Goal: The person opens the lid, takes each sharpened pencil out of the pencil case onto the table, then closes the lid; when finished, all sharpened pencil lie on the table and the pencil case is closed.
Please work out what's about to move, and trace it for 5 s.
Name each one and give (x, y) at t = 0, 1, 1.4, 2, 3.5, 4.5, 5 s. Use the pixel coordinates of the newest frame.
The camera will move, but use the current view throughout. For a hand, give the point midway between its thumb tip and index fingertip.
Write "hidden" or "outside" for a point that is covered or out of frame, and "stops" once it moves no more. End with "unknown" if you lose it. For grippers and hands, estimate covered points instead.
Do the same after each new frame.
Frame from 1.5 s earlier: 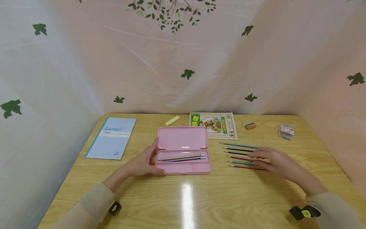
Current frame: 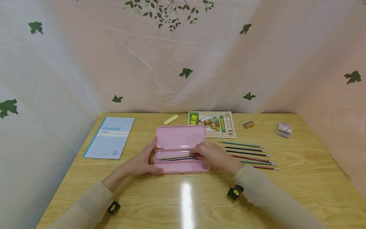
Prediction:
yellow pencil: (180, 157) (179, 157) (180, 158) (183, 159) (193, 156) (249, 168) (249, 169)
right hand: (193, 156) (192, 156) (191, 156) (192, 156) (211, 156) (261, 172) (262, 172)

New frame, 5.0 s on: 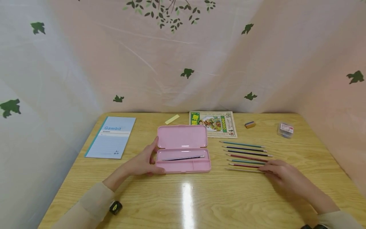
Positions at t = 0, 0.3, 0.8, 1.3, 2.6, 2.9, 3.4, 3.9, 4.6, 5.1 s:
yellow pencil: (250, 170) (251, 169) (252, 170) (253, 170) (258, 171) stops
right hand: (263, 173) (267, 172) (267, 173) (267, 173) (222, 156) (207, 153) (194, 155) stops

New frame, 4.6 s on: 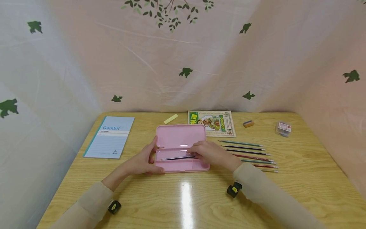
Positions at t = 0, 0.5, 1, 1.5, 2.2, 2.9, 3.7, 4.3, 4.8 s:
dark blue pencil: (182, 158) (182, 157) (182, 157) (182, 157) (188, 151) (229, 156) (247, 173) (250, 173) (250, 173)
right hand: (191, 155) (191, 155) (191, 155) (191, 155) (199, 151) (240, 159) (262, 176) (265, 175) (265, 175)

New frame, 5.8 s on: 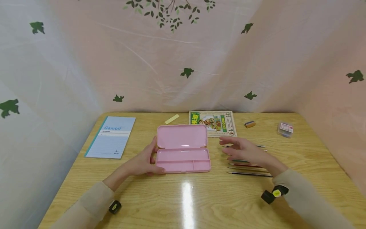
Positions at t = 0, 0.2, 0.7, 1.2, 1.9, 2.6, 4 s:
pink pencil case: (183, 149) (183, 149) (183, 149) (183, 150) (183, 149) (183, 152) (182, 159)
right hand: (222, 144) (215, 141) (208, 141) (206, 142) (206, 142) (211, 136) (204, 155)

